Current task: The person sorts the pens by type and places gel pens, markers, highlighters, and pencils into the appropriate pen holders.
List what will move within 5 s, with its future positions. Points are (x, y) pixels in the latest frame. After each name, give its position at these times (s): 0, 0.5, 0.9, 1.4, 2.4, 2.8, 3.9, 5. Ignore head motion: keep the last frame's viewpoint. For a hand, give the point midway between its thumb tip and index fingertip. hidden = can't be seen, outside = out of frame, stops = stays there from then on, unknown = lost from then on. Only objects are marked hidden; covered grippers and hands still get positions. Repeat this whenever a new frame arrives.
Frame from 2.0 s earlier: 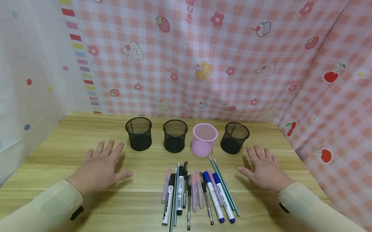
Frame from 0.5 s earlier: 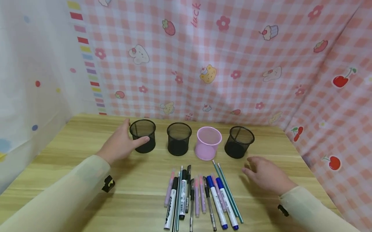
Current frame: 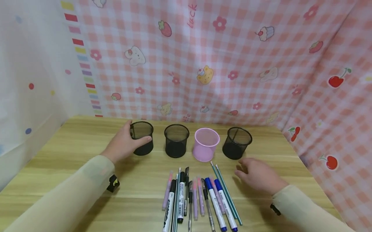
green pencil with white eraser: (229, 195) (229, 195) (229, 195) (232, 195) (243, 190) (240, 185) (203, 133) (167, 125)
right hand: (233, 166) (224, 162) (217, 166) (217, 168) (222, 167) (221, 160) (218, 116) (184, 113)

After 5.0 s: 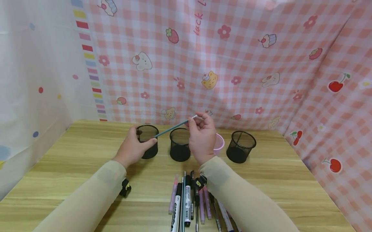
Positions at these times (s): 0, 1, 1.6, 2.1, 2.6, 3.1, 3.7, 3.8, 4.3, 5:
green pencil with white eraser: (173, 128) (162, 133) (158, 136) stops
right hand: (190, 116) (179, 123) (174, 126) (169, 129) (170, 129) (184, 132) (211, 148) (214, 152) (216, 169) (218, 169)

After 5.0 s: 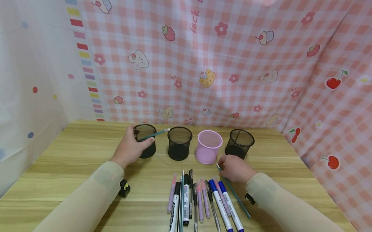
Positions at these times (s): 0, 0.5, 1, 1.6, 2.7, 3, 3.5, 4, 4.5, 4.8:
green pencil with white eraser: (234, 191) (235, 192) (235, 191) (236, 190) (234, 179) (228, 170) (211, 150) (194, 130) (176, 121) (169, 121)
right hand: (217, 168) (218, 169) (217, 170) (218, 170) (218, 159) (216, 146) (215, 127) (207, 116) (192, 108) (184, 108)

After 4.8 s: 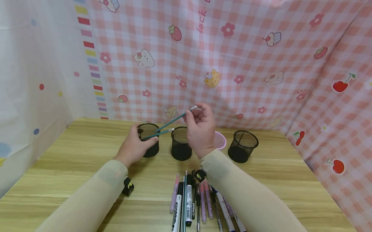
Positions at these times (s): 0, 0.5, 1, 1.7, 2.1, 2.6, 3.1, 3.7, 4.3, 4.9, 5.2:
green pencil with white eraser: (174, 121) (164, 130) (159, 133) stops
right hand: (189, 108) (180, 116) (176, 120) (171, 124) (171, 124) (180, 125) (191, 133) (190, 149) (195, 158) (188, 165) (183, 168)

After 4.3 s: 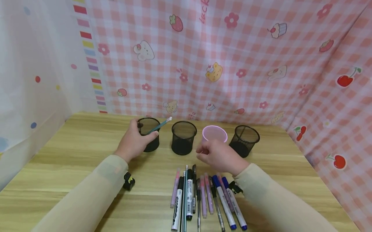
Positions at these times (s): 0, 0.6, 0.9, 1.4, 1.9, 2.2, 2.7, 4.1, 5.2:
green pencil with white eraser: (186, 198) (186, 198) (186, 198) (184, 199) (184, 199) (185, 199) (186, 200) (189, 194) (190, 165)
right hand: (195, 154) (189, 160) (183, 163) (184, 166) (185, 165) (185, 167) (186, 167) (184, 162) (196, 136)

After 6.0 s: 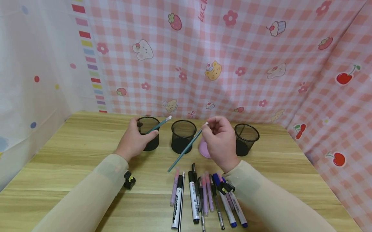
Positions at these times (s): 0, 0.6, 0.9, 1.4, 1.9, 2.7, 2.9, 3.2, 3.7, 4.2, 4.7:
green pencil with white eraser: (188, 147) (188, 136) (189, 133) (187, 132) (185, 131) (184, 132) (184, 132) (184, 132) (183, 132) (182, 125) (179, 118)
right hand: (204, 124) (207, 118) (208, 116) (206, 116) (204, 117) (202, 117) (202, 118) (202, 118) (201, 118) (201, 113) (199, 108)

